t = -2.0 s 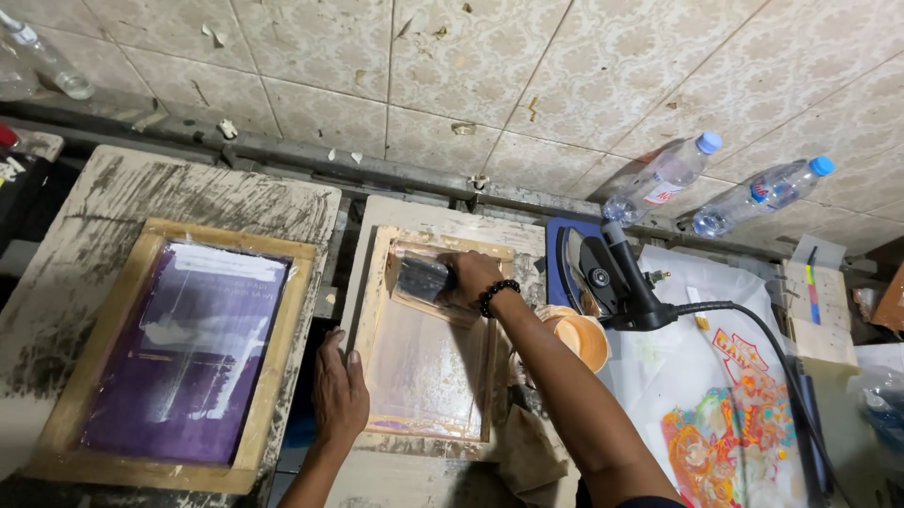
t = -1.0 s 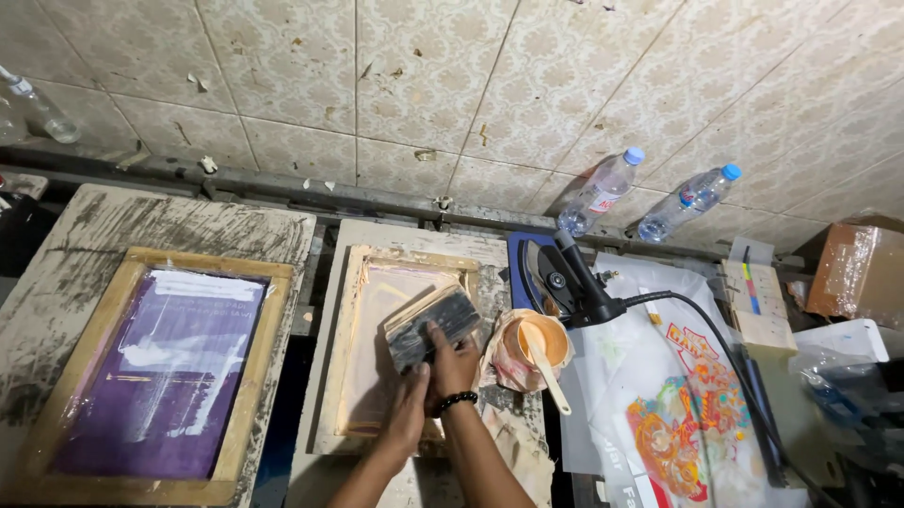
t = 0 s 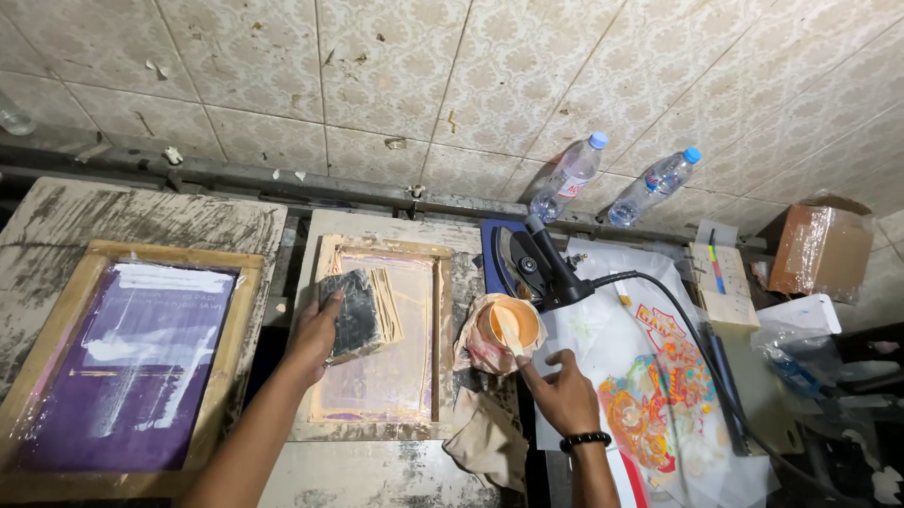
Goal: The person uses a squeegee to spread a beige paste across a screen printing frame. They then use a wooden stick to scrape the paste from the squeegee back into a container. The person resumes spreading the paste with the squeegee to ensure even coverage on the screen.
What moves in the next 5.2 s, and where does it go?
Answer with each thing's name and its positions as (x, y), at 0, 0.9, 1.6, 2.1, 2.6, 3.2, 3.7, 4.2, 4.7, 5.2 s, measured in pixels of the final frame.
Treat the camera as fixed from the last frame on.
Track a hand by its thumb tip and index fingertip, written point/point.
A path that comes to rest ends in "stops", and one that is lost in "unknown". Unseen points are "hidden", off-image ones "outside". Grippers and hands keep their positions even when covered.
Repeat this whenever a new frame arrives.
black-handled squeegee: (360, 315) (359, 301) (360, 299) (360, 304) (360, 316) (357, 332) (344, 348) (330, 344) (325, 344) (322, 341)
wooden spatula stick: (517, 346) (462, 366) (458, 366) (453, 363) (456, 343) (456, 310) (426, 306) (406, 324) (404, 323) (389, 324)
left hand: (338, 295)/(320, 300) (346, 277)/(322, 274) (343, 276)/(319, 266) (343, 280)/(320, 268) (335, 295)/(332, 280) (326, 312)/(332, 294) (313, 332)/(310, 316) (300, 332)/(301, 319) (297, 329)/(294, 315) (301, 320)/(280, 310)
right hand: (519, 361)/(548, 370) (495, 373)/(485, 371) (489, 368)/(480, 368) (482, 367)/(474, 366) (483, 350)/(477, 341) (480, 319)/(477, 310) (451, 316)/(453, 312) (419, 333)/(419, 347) (424, 336)/(415, 359) (409, 341)/(397, 347)

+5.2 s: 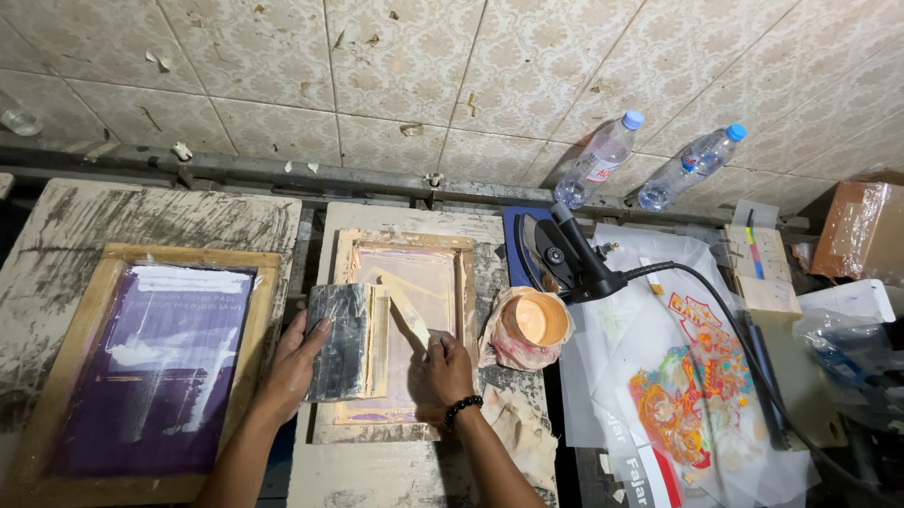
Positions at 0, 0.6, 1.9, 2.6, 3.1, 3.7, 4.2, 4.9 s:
black-handled squeegee: (346, 341) (345, 341) (351, 334) (375, 348) (375, 348) (374, 349) (379, 349) (364, 346)
wooden spatula stick: (410, 315) (407, 313) (424, 337) (462, 313) (456, 307) (454, 307) (456, 310) (421, 382)
left hand: (324, 322)/(302, 309) (324, 321)/(300, 308) (331, 317)/(309, 304) (362, 335)/(370, 326) (362, 335)/(375, 327) (362, 335)/(372, 327) (366, 337)/(375, 329) (354, 335)/(367, 326)
right hand: (433, 337)/(421, 343) (429, 349)/(429, 326) (437, 405)/(439, 361) (496, 353)/(483, 335) (491, 342)/(481, 322) (491, 342)/(481, 323) (490, 349)/(482, 327) (466, 413)/(452, 389)

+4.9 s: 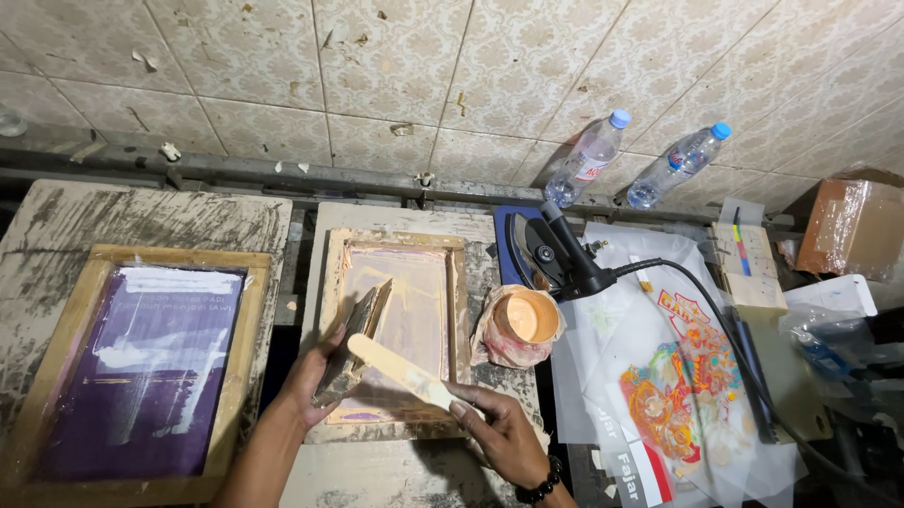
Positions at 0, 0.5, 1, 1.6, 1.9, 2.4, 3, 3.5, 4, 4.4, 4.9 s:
black-handled squeegee: (355, 343) (360, 344) (358, 348) (352, 338) (359, 343) (353, 349) (344, 340) (355, 347) (352, 349) (350, 341) (336, 342)
wooden spatula stick: (410, 377) (446, 319) (435, 314) (405, 386) (449, 313) (428, 326) (426, 368) (445, 318) (427, 336) (412, 401) (427, 342)
left hand: (344, 331)/(357, 323) (350, 324)/(359, 339) (350, 328)/(362, 338) (340, 329)/(358, 334) (347, 328)/(365, 331) (348, 330)/(364, 335) (338, 326)/(349, 343) (347, 330)/(364, 319) (349, 329)/(365, 334) (343, 323)/(362, 309) (328, 321)/(343, 301)
right hand: (454, 408)/(441, 384) (480, 360)/(470, 338) (471, 353)/(462, 333) (459, 409)/(442, 391) (485, 355)/(475, 335) (466, 366)/(459, 342) (471, 403)/(457, 384) (481, 355)/(473, 338) (465, 377)/(459, 355) (458, 425)/(446, 406) (459, 370)/(451, 365)

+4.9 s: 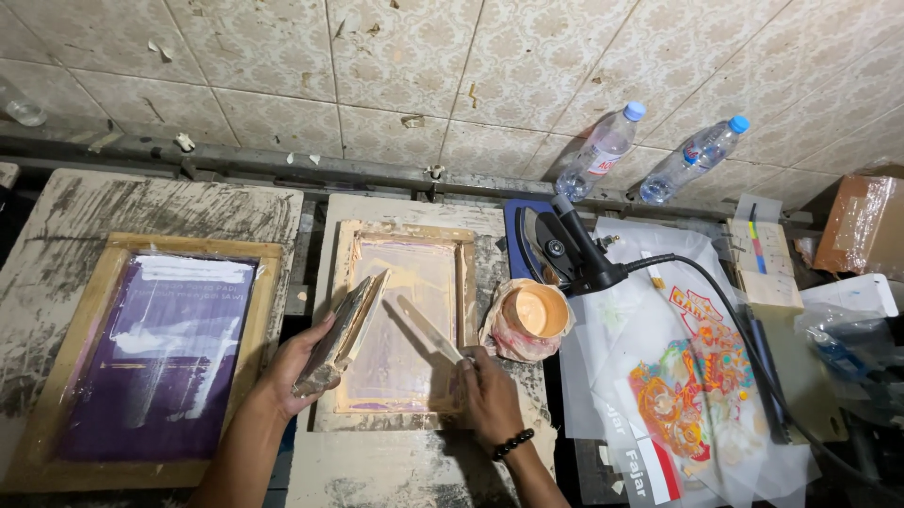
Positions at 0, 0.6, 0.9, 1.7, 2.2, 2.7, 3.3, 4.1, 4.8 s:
black-handled squeegee: (343, 334) (334, 328) (336, 329) (372, 328) (374, 329) (373, 332) (376, 342) (344, 344) (333, 346)
wooden spatula stick: (434, 336) (391, 319) (395, 335) (512, 324) (477, 387) (476, 385) (479, 334) (463, 300) (423, 310)
left hand: (336, 314)/(351, 294) (328, 304)/(333, 329) (330, 304)/(336, 328) (376, 344)/(356, 330) (361, 336)/(359, 339) (354, 344)/(359, 347) (350, 351)/(353, 363) (320, 363)/(318, 361) (331, 366)/(299, 354)
right hand: (466, 364)/(457, 359) (417, 360)/(400, 331) (422, 373)/(400, 352) (549, 364)/(534, 352) (535, 395)/(537, 414) (531, 391)/(545, 412) (536, 343)/(526, 358) (495, 320)/(490, 317) (439, 369)/(435, 334)

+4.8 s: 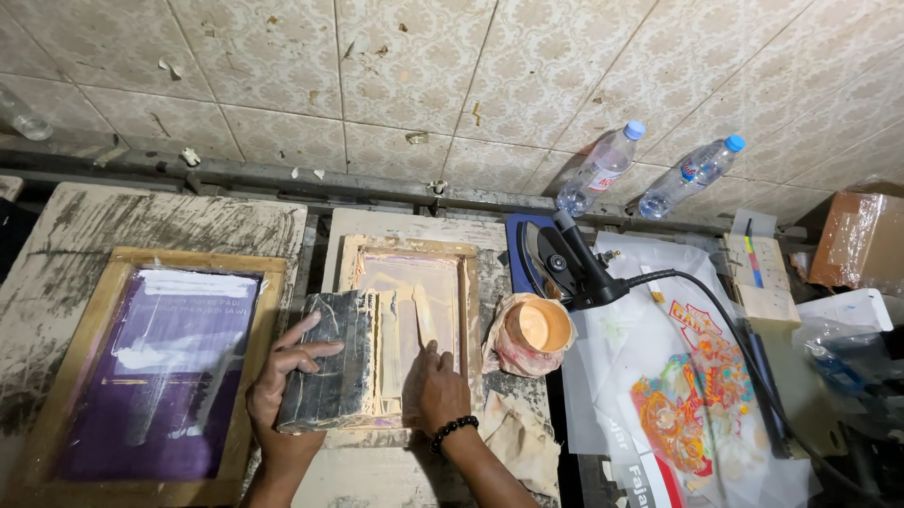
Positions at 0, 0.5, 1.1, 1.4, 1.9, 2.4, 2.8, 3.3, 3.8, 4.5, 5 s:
black-handled squeegee: (340, 360) (347, 359) (323, 347) (325, 348) (320, 348) (323, 354) (357, 365) (357, 354) (363, 355) (366, 365) (364, 357)
wooden spatula stick: (425, 322) (434, 343) (406, 340) (404, 344) (448, 367) (458, 355) (455, 342) (477, 383) (450, 360) (475, 328) (466, 344)
left hand: (338, 379)/(307, 367) (339, 378)/(309, 358) (326, 366)/(292, 362) (336, 369)/(299, 361) (322, 360)/(295, 359) (332, 372)/(298, 366) (362, 381)/(337, 372) (355, 362)/(333, 358) (362, 364)/(339, 358) (352, 369)/(337, 368) (361, 367)/(334, 359)
right hand: (441, 380)/(437, 345) (443, 415)/(442, 372) (438, 410)/(425, 361) (437, 409)/(417, 366) (480, 399)/(463, 385) (489, 390)/(482, 389) (486, 391)/(473, 369) (508, 422)/(497, 401) (487, 417)/(477, 383) (501, 392)/(507, 348) (494, 411)/(501, 370)

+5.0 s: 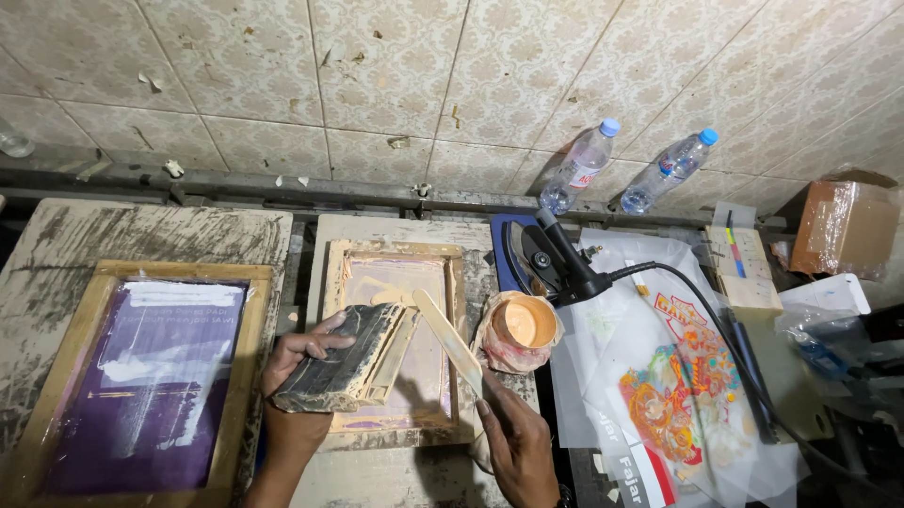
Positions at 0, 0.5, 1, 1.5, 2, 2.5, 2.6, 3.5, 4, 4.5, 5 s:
black-handled squeegee: (349, 358) (355, 363) (364, 371) (367, 374) (370, 372) (367, 379) (366, 376) (360, 376) stops
wooden spatula stick: (451, 343) (493, 351) (483, 346) (482, 368) (493, 406) (488, 362) (485, 365) (495, 383) (470, 376) (462, 432) (482, 375)
left hand: (346, 369)/(319, 362) (346, 370)/(328, 366) (356, 384)/(344, 370) (343, 366)/(348, 373) (364, 390)/(324, 339) (331, 371)/(346, 364) (333, 378)/(329, 351) (356, 383)/(332, 351) (356, 375)/(337, 375) (340, 356)/(341, 374) (317, 355)/(336, 376)
right hand: (480, 407)/(486, 366) (521, 406)/(516, 379) (525, 394)/(521, 365) (534, 410)/(520, 382) (544, 436)/(521, 409) (539, 403)/(528, 375) (538, 407)/(525, 379) (542, 422)/(523, 394) (521, 418)/(510, 388) (517, 468)/(502, 432) (533, 420)/(523, 390)

